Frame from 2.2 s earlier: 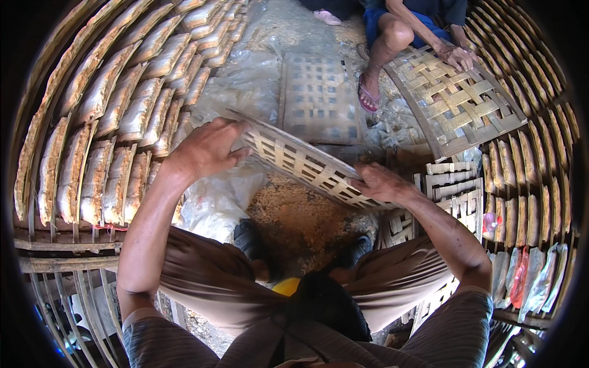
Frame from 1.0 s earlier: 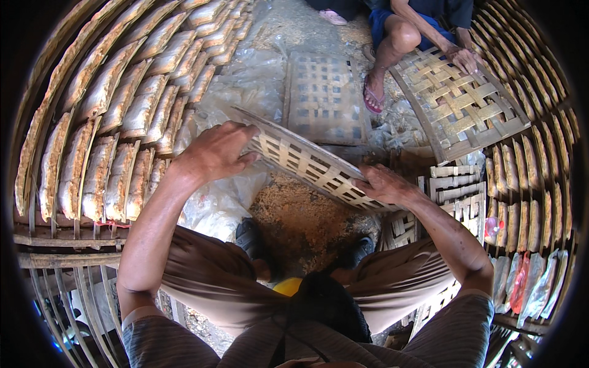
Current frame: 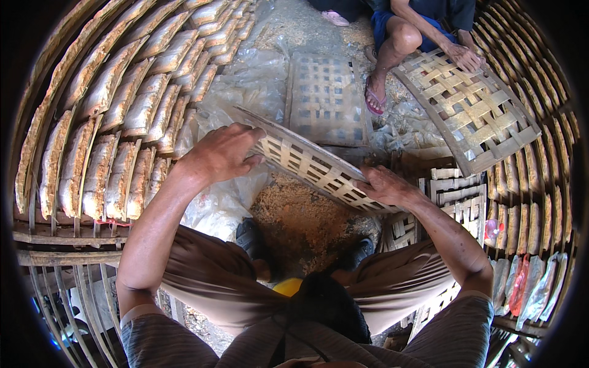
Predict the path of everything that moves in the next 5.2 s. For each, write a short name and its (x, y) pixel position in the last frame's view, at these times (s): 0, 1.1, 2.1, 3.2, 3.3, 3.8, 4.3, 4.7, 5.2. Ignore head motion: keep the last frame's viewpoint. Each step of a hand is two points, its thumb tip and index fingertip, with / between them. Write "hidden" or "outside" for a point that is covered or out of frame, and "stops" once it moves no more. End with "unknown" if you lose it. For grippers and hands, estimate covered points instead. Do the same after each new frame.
woven bamboo tray: (310, 167) (310, 167) (295, 170) (304, 189) (300, 192) (297, 184) (296, 186) (298, 182) (325, 147)
left hand: (257, 159)/(256, 134) (258, 162)/(257, 136) (288, 165)/(287, 145) (302, 192)/(301, 172) (300, 193)/(299, 174) (294, 188)/(290, 171) (291, 185)/(287, 169) (287, 179)/(286, 167) (287, 129)/(287, 117)
right hand: (356, 185)/(363, 180) (353, 185)/(363, 182) (346, 181)/(351, 168) (343, 199)/(345, 181) (345, 202)/(350, 186) (361, 196)/(357, 179) (363, 195)/(361, 181) (364, 185)/(365, 174) (387, 155)/(388, 142)

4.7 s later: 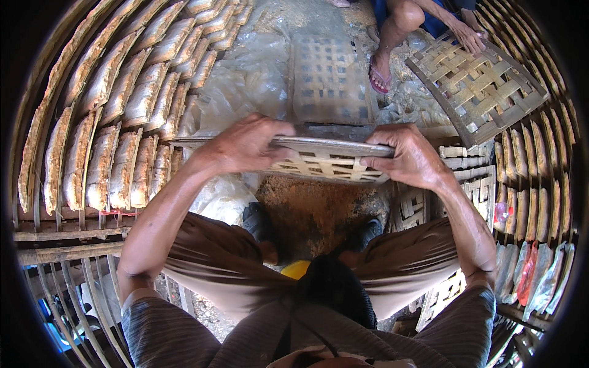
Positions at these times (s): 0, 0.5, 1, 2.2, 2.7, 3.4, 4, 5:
woven bamboo tray: (299, 159) (324, 119) (330, 136) (306, 137) (302, 136) (308, 136) stops
left hand: (288, 157)/(287, 145) (282, 102)/(283, 91) (289, 116)/(294, 95) (262, 115)/(262, 107) (263, 112)/(263, 100) (263, 131)/(266, 116) (257, 129)/(260, 116) (262, 127)/(259, 118)
right hand: (368, 160)/(368, 149) (390, 127)/(391, 114) (393, 133)/(401, 127) (361, 119)/(381, 118) (362, 121)/(372, 111) (361, 117)/(375, 110) (363, 121)/(375, 114) (366, 118)/(380, 112)

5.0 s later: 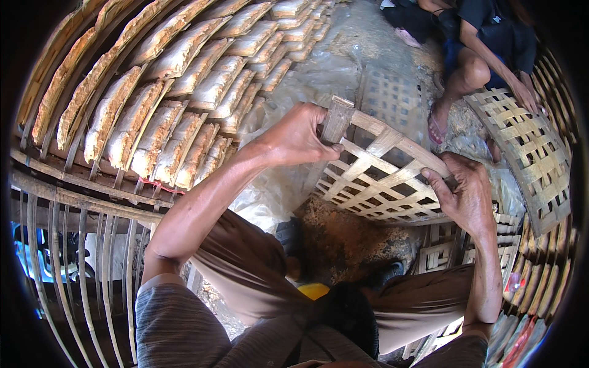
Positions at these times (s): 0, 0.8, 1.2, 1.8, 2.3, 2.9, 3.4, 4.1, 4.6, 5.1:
woven bamboo tray: (377, 175) (383, 174) (383, 172) (382, 171) (387, 170) (385, 170) (387, 170) (392, 176) (366, 144) (372, 156)
left hand: (337, 153)/(335, 144) (359, 173)/(356, 159) (335, 168)/(339, 156) (333, 162)/(333, 152) (338, 161)/(340, 150) (337, 161)/(329, 152) (337, 161)/(337, 150) (345, 141)/(347, 130) (290, 66)/(297, 72) (303, 102)/(300, 98)
right hand: (430, 172)/(442, 169) (437, 175)/(446, 172) (436, 173)/(445, 169) (435, 171)/(444, 167) (440, 170)/(448, 168) (434, 172)/(443, 168) (436, 171)/(446, 169) (458, 154)/(469, 146) (448, 145)/(445, 136) (445, 157)/(446, 141)

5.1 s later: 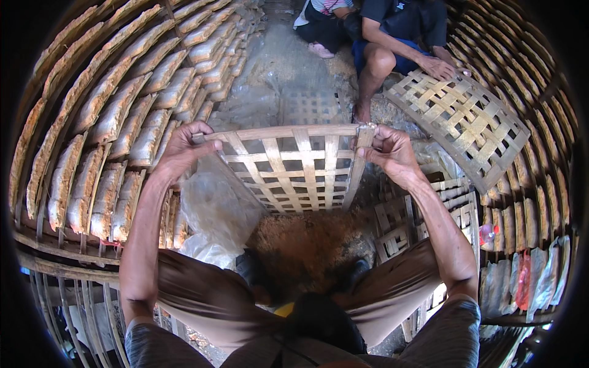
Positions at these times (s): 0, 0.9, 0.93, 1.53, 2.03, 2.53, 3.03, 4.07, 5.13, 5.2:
woven bamboo tray: (290, 172) (292, 190) (294, 191) (291, 189) (294, 189) (273, 190) (257, 202) (252, 199) (247, 205) (248, 205)
left hand: (220, 142)/(217, 139) (219, 158)/(219, 154) (220, 157)/(221, 154) (226, 153)/(225, 152) (280, 161)/(269, 148) (269, 155)/(251, 157) (286, 168)/(271, 152) (215, 136)/(213, 142) (220, 154)/(222, 144) (221, 156)/(222, 144)
right hand: (359, 151)/(358, 137) (376, 192)/(370, 172) (373, 190)/(369, 168) (393, 141)/(383, 138) (350, 182)/(347, 172) (330, 192)/(327, 180) (298, 190)/(294, 178) (336, 216)/(338, 208) (303, 205)/(298, 199) (303, 205)/(298, 200)

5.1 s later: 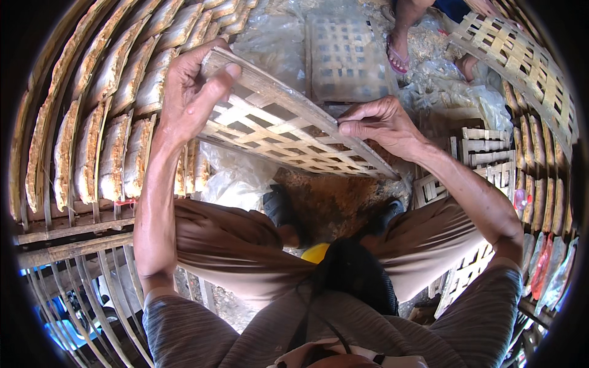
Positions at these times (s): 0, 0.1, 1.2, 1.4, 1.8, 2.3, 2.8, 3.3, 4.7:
woven bamboo tray: (274, 131) (276, 131) (278, 130) (278, 124) (286, 126) (282, 129) (287, 129) (284, 131) (291, 127)
left hand: (238, 69)/(239, 60) (238, 71)/(240, 60) (250, 64)/(249, 62) (281, 54)/(270, 55) (302, 58)/(283, 39) (290, 63)/(281, 35) (297, 56)/(284, 44) (293, 53)/(278, 21) (295, 43)/(279, 26)
right hand: (343, 131)/(336, 123) (343, 131)/(337, 125) (352, 125)/(347, 117) (347, 131)/(345, 108) (351, 120)/(349, 108) (352, 123)/(347, 110) (363, 116)/(362, 104) (361, 115)/(355, 102) (364, 117)/(353, 107)

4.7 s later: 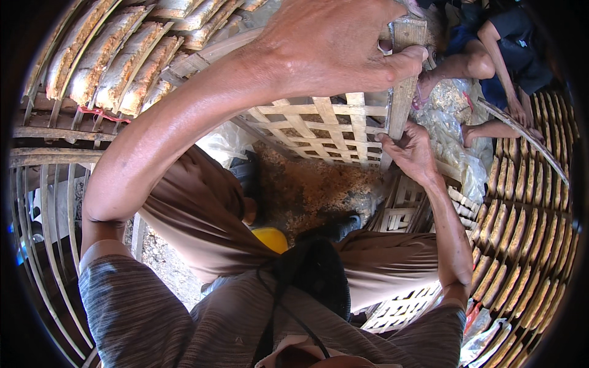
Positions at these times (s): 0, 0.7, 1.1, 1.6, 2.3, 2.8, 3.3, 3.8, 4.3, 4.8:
woven bamboo tray: (322, 115) (322, 118) (319, 121) (325, 121) (329, 133) (333, 132) (326, 108) (317, 100) stops
left hand: (417, 58)/(392, 23) (424, 65)/(394, 31) (422, 67)/(389, 48) (430, 70)/(395, 49) (426, 94)/(407, 59) (430, 87)/(406, 62) (408, 58)/(389, 40) (401, 41)/(361, 39) (400, 35)/(371, 25) (392, 43)/(363, 18)
right hand: (383, 139)/(378, 125) (389, 136)/(390, 121) (387, 127)/(387, 113) (392, 135)/(390, 126) (403, 114)/(408, 99) (400, 116)/(404, 107) (384, 131)/(380, 112) (382, 134)/(380, 120) (385, 132)/(387, 115) (374, 128)/(376, 108)

